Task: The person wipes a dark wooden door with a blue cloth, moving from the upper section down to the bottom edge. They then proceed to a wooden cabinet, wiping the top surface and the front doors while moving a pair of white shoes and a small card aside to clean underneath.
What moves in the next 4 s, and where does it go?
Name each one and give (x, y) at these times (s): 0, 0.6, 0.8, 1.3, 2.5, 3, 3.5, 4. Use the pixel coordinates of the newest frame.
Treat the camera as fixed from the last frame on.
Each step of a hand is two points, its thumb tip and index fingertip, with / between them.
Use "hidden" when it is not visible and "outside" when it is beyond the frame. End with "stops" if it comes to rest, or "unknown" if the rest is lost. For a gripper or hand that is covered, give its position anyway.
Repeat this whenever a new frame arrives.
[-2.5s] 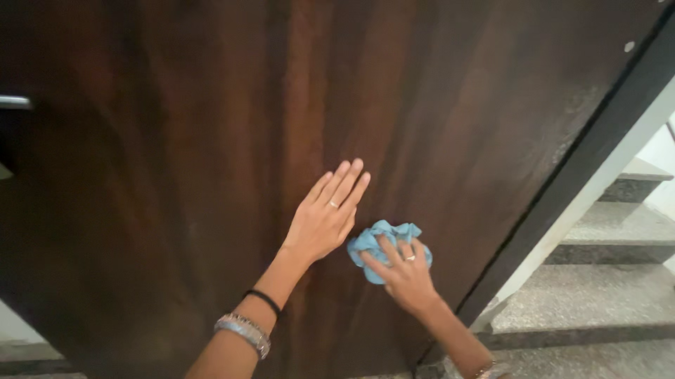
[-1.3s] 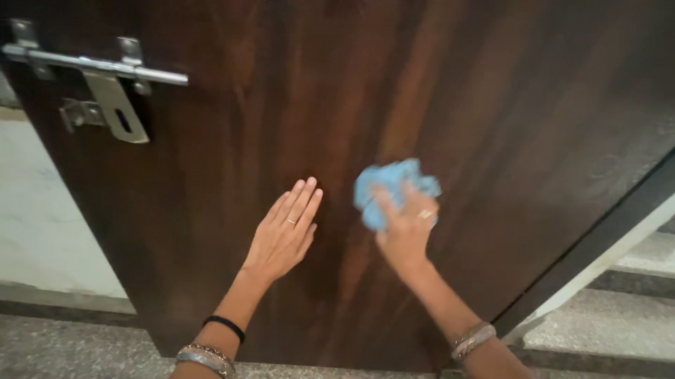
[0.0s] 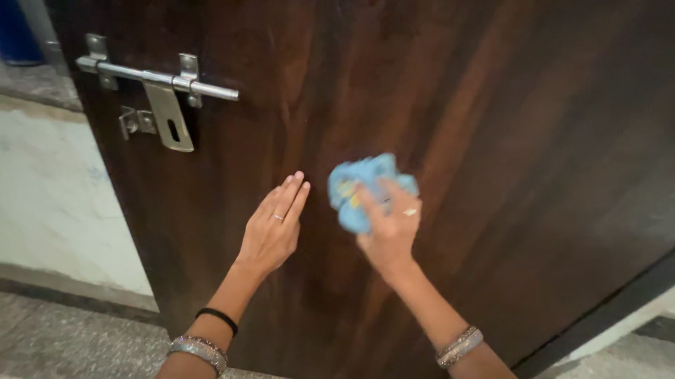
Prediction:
blue cloth with yellow print: (369, 191) (309, 240) (323, 196) (277, 150) (249, 150) (215, 166) (242, 222) (271, 235)
left hand: (289, 214)/(305, 182) (233, 216)/(249, 184) (217, 226)/(235, 193) (147, 203)/(153, 165) (157, 208)/(152, 174) (149, 209)/(141, 175) (158, 222)/(159, 190) (193, 225)/(198, 195)
right hand: (360, 217)/(352, 192) (309, 257)/(288, 234) (313, 223)/(311, 197) (274, 176)/(262, 145) (251, 177)/(236, 144) (218, 189)/(195, 162) (252, 237)/(224, 223) (286, 250)/(250, 236)

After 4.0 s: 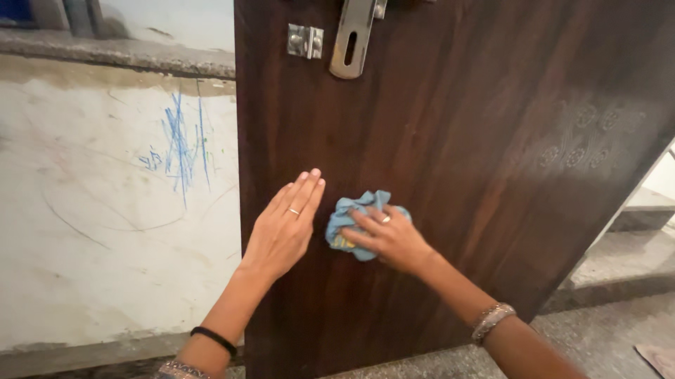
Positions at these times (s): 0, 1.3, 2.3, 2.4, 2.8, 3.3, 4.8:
blue cloth with yellow print: (363, 223) (415, 174) (409, 174) (399, 197) (412, 201) (452, 176) (488, 164)
left hand: (305, 214)/(318, 179) (335, 210)/(344, 174) (367, 195)/(382, 161) (369, 196)/(382, 161) (385, 194)/(395, 156) (414, 201)/(422, 166) (387, 194)/(404, 165)
right hand: (375, 238)/(347, 224) (420, 198)/(420, 161) (407, 197)/(406, 162) (400, 225)/(381, 197) (407, 228)/(398, 199) (454, 197)/(461, 162) (462, 178)/(495, 152)

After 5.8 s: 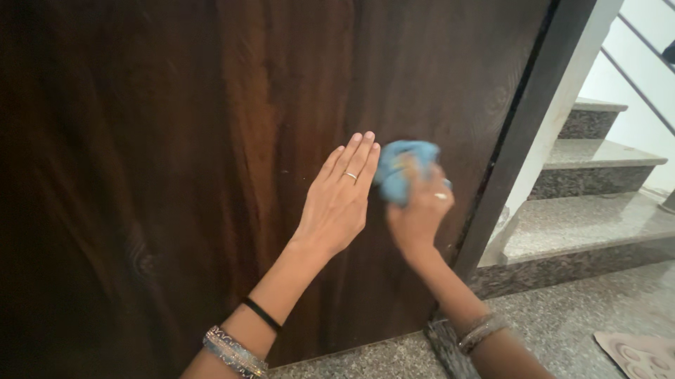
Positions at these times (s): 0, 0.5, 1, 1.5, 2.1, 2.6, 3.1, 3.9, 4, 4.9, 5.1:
blue cloth with yellow print: (408, 172) (411, 197) (418, 188) (410, 193) (393, 262) (410, 264) (430, 256) (392, 308) (384, 308) (322, 347) (324, 302)
left hand: (358, 183)/(372, 144) (369, 197)/(384, 159) (374, 200)/(390, 162) (367, 212)/(387, 174) (359, 251)/(379, 213) (359, 280)/(384, 244) (367, 300)/(389, 265) (335, 363)/(361, 313) (327, 357)/(354, 314) (290, 335)/(319, 297) (262, 323)/(303, 294)
right hand: (398, 200)/(409, 161) (410, 221)/(405, 188) (424, 214)/(417, 176) (404, 216)/(406, 184) (396, 289)/(375, 269) (411, 290)/(392, 271) (421, 283)/(422, 257) (381, 341)/(369, 322) (382, 340)/(369, 315) (318, 368)/(299, 359) (311, 335)/(301, 326)

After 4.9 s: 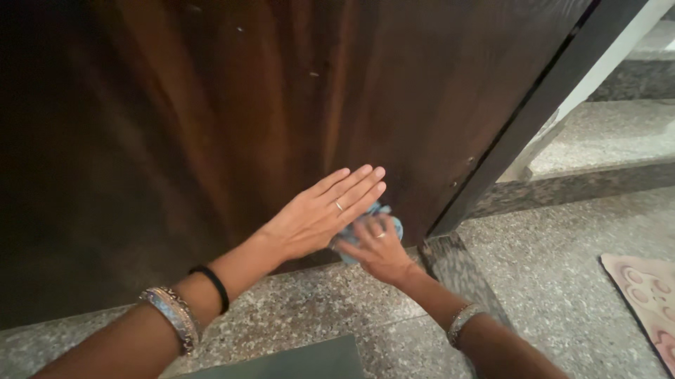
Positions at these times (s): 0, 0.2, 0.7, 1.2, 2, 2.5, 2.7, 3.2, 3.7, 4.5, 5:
blue cloth with yellow print: (366, 232) (376, 191) (375, 153) (364, 146) (354, 129) (367, 92) (342, 146) (349, 121) (382, 117) (376, 57) (255, 146)
left hand: (345, 212)/(380, 181) (320, 196)/(363, 176) (307, 185)/(342, 153) (300, 152)/(340, 116) (305, 123)/(349, 86) (299, 111)/(343, 68) (312, 104)/(347, 56) (311, 103)/(342, 45) (322, 108)/(367, 56) (336, 44)/outside (197, 121)/(207, 40)
right hand: (360, 248)/(345, 237) (359, 219)/(351, 209) (358, 194)/(358, 166) (354, 177)/(344, 152) (350, 157)/(336, 130) (362, 126)/(351, 96) (340, 162)/(317, 144) (347, 135)/(318, 119) (384, 135)/(356, 129) (372, 89)/(360, 57) (247, 167)/(220, 156)

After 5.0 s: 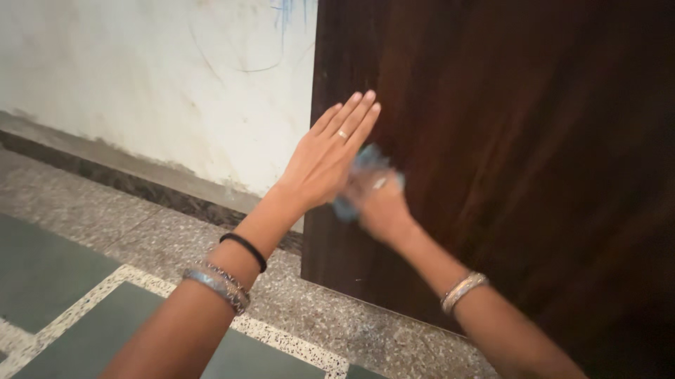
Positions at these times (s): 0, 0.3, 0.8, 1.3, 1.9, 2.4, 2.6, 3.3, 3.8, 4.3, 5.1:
blue cloth with yellow print: (367, 182) (364, 164) (361, 214) (387, 258) (401, 249) (365, 242) (349, 258) (528, 256) outside hidden hidden
left hand: (341, 153)/(372, 103) (324, 168)/(352, 128) (320, 201)/(353, 169) (355, 216)/(395, 196) (361, 231)/(397, 212) (294, 218)/(329, 194) (291, 217)/(323, 195) (456, 246)/(499, 210) outside unknown
right hand: (355, 198)/(341, 183) (356, 197)/(343, 172) (358, 243)/(338, 225) (387, 277)/(368, 264) (405, 274)/(378, 260) (364, 265)/(345, 253) (346, 276)/(324, 262) (485, 264)/(489, 242) outside unknown

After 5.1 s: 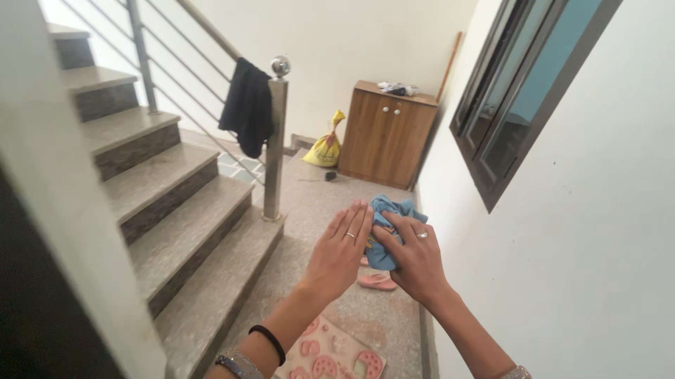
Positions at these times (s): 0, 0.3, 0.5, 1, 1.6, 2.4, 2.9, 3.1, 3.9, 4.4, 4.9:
blue cloth with yellow print: (393, 228) (399, 195) (410, 180) (416, 145) (393, 117) (377, 102) (370, 98) (364, 95) (356, 96) (358, 109) (358, 110)
left hand: (365, 256)/(367, 209) (367, 206)/(380, 174) (376, 187)/(391, 160) (388, 150)/(402, 130) (375, 122)/(383, 106) (364, 106)/(369, 94) (359, 100)/(363, 90) (353, 99)/(358, 89) (348, 98)/(351, 89) (351, 109)/(353, 102) (351, 115)/(350, 109)
right hand: (390, 258)/(375, 227) (394, 228)/(388, 196) (399, 207)/(397, 176) (413, 164)/(405, 142) (392, 130)/(385, 113) (374, 114)/(371, 100) (369, 106)/(366, 95) (363, 104)/(360, 92) (357, 103)/(355, 92) (358, 114)/(357, 106) (356, 114)/(355, 108)

